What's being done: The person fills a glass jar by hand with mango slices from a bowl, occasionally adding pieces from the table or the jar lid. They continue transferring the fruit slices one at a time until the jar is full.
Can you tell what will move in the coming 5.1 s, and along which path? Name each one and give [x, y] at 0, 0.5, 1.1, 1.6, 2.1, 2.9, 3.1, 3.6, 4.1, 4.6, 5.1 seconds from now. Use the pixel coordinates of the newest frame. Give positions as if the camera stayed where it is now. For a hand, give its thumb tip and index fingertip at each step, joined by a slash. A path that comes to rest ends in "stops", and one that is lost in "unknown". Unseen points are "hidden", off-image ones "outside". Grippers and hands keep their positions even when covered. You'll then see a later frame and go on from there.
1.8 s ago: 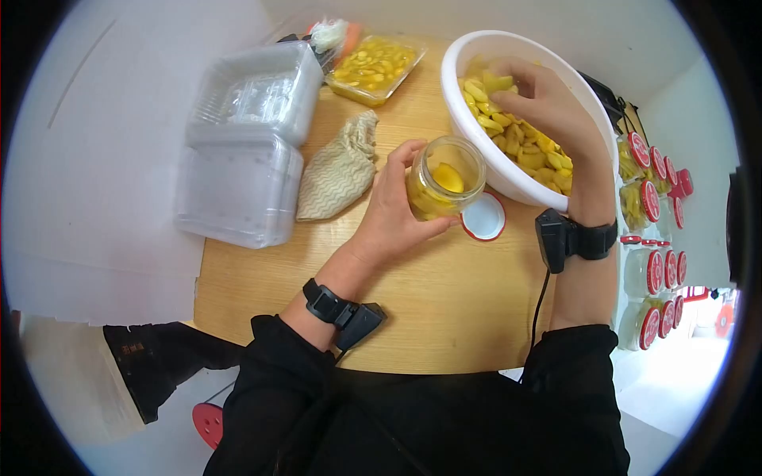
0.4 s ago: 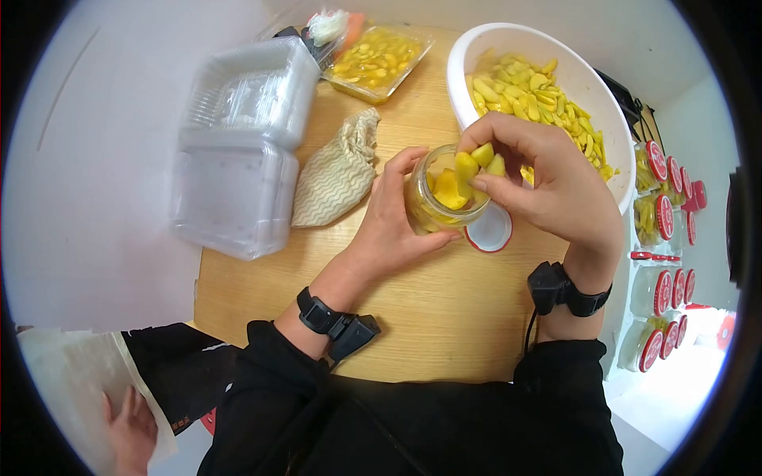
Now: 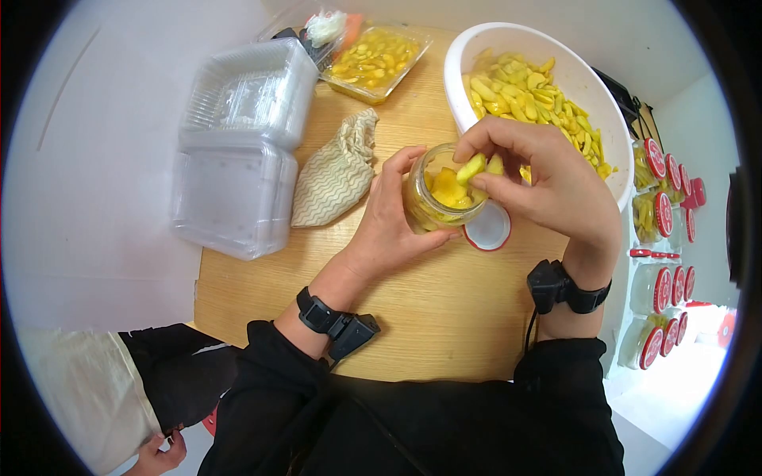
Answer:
glass jar: [445, 188] [446, 188] [446, 188] [446, 189] [443, 185] [429, 175] stops
handful of mango slices: [479, 167] [513, 142] [473, 150] [462, 160] [486, 132] [448, 138] [435, 180] hidden hidden hidden hidden
left hand: [453, 232]/[420, 147] [453, 232]/[421, 150] [452, 233]/[420, 148] [449, 233]/[419, 149] [452, 226]/[418, 147] [443, 214]/[401, 138] [443, 215]/[400, 138] [442, 214]/[400, 136] [436, 215]/[399, 135] unknown
right hand: [481, 178]/[466, 157] [517, 157]/[510, 133] [479, 165]/[471, 142] [470, 169]/[465, 148] [473, 147]/[468, 128] [478, 143]/[456, 114] [470, 157]/[446, 127] [570, 95]/[560, 73] [540, 132]/[530, 113] [534, 160]/[531, 126] [534, 158]/[528, 137]

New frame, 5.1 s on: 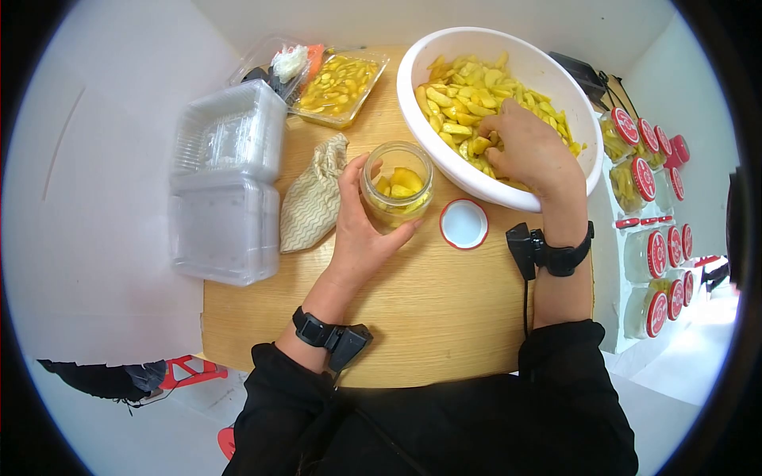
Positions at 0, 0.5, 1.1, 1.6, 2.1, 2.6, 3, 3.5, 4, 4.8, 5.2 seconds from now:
long yellow mango slice: hidden [485, 135] [461, 114] [444, 138] [398, 189] stops
orange-yellow mango slice: hidden hidden hidden hidden hidden hidden hidden hidden hidden [526, 116] [511, 122]
right hand: [496, 152]/[488, 133] [493, 139]/[485, 127] [475, 121]/[467, 103] [460, 146]/[450, 130] [426, 156]/[409, 133] [508, 97]/[500, 78] [515, 109]/[511, 92] [526, 138]/[527, 109] [522, 141]/[516, 103] [530, 121]/[524, 101] [516, 131]/[512, 108]

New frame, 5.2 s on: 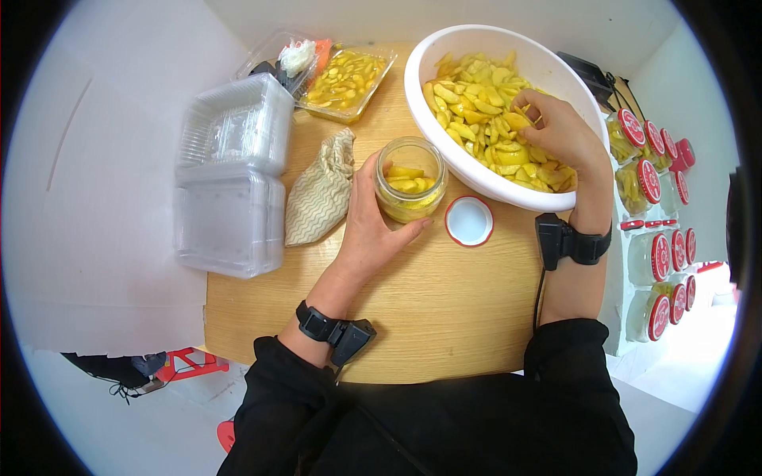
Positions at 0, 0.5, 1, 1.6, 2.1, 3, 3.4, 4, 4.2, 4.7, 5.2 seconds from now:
orange-yellow mango slice: [518, 120] [518, 122] [518, 122] [517, 123] [522, 113] [511, 109] [511, 108] [509, 104] [496, 110] [476, 116] [424, 141]
right hand: [524, 129]/[520, 106] [527, 97]/[529, 93] [525, 113]/[522, 89] [520, 136]/[520, 116] [521, 122]/[519, 104] [510, 123]/[506, 100] [512, 120]/[508, 104] [511, 117]/[506, 96] [497, 127]/[491, 100] [476, 131]/[467, 102] [437, 148]/[424, 128]

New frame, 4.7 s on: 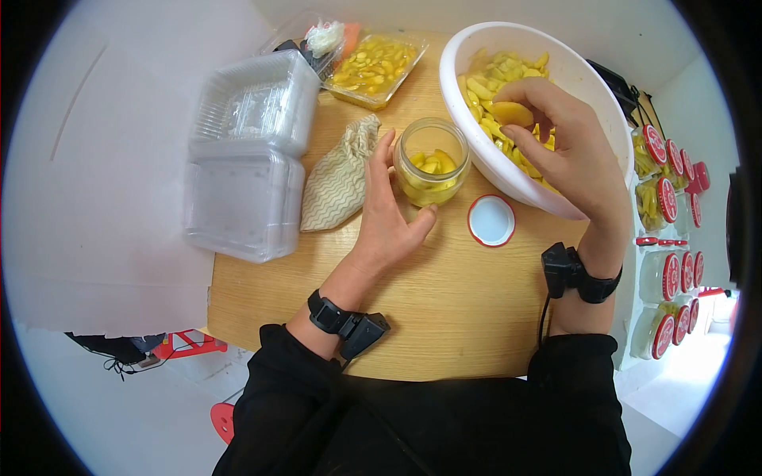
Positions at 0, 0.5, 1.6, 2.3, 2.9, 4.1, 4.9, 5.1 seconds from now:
orange-yellow mango slice: [512, 114] [457, 135] [417, 154] stops
thin yellow mango slice: hidden hidden hidden hidden hidden [533, 159] [535, 116] [531, 108]
left hand: [429, 205]/[391, 130] [447, 207]/[396, 138] [446, 208]/[407, 139] stops
right hand: [514, 130]/[508, 99] [474, 142]/[464, 121] [526, 114]/[520, 94] [598, 140]/[606, 130] [564, 151]/[574, 152] [528, 167]/[511, 123] [545, 114]/[537, 100] [544, 110]/[535, 91]

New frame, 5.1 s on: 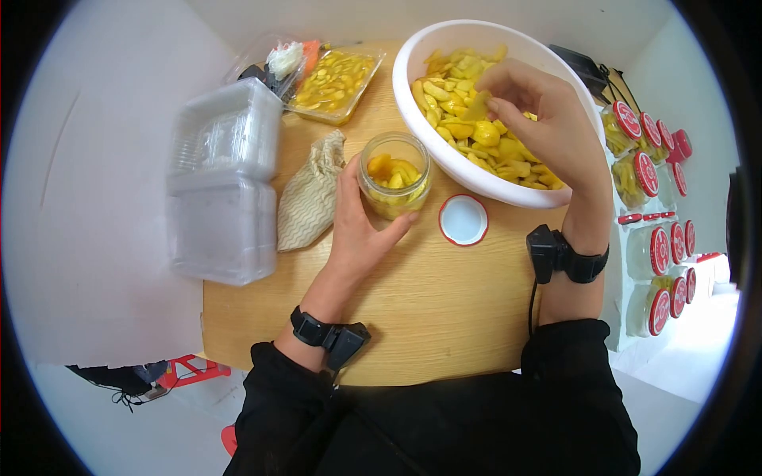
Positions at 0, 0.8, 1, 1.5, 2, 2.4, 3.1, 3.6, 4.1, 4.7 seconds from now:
thin yellow mango slice: [479, 105] [392, 140] [376, 161] [376, 161] [376, 161] [376, 161] [376, 161] hidden hidden hidden
yellow mango slice: hidden hidden hidden hidden hidden hidden [470, 106] [448, 102] [394, 149] [392, 170]
left hand: [411, 215]/[367, 153] [396, 213]/[361, 151] [396, 209]/[356, 153] [405, 205]/[350, 151] [403, 209]/[355, 150] [403, 209]/[356, 151] [402, 211]/[353, 149] [398, 208]/[355, 152] [420, 216]/[362, 160] [416, 218]/[364, 154]
right hand: [496, 103]/[485, 86] [417, 137]/[405, 125] [417, 133]/[403, 121] [496, 101]/[487, 84] [473, 144]/[458, 115] [476, 144]/[466, 127] [472, 117]/[470, 100] [461, 115]/[449, 92] [416, 152]/[403, 140] [464, 111]/[453, 91]

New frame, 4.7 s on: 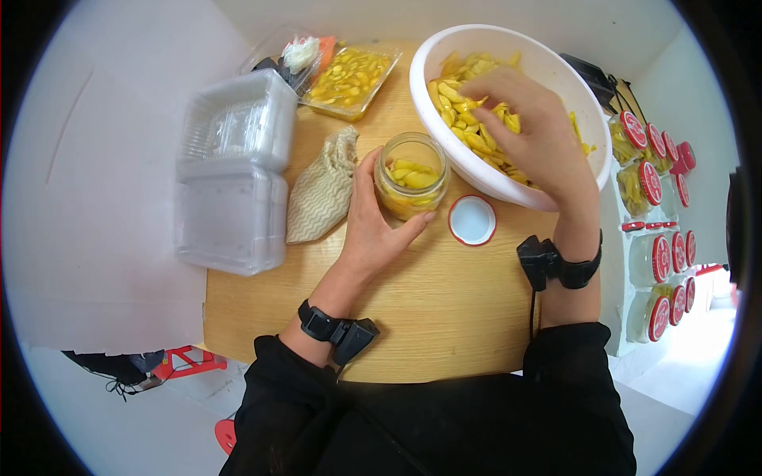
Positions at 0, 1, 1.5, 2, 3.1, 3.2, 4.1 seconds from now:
glass jar: [412, 176] [411, 175] [412, 176] [395, 171] stops
small yellow mango slice: hidden [481, 146] [481, 122] [485, 93] hidden hidden hidden
left hand: [427, 215]/[379, 150] [426, 217]/[386, 151] [423, 217]/[384, 149] [414, 206]/[367, 147] [419, 213]/[376, 145] [419, 213]/[375, 147] [412, 209]/[380, 150]
right hand: [481, 112]/[471, 92] [485, 150]/[480, 135] [489, 129]/[486, 113] [485, 104]/[486, 85] [495, 103]/[489, 88] [518, 99]/[513, 83] [510, 156]/[497, 140]

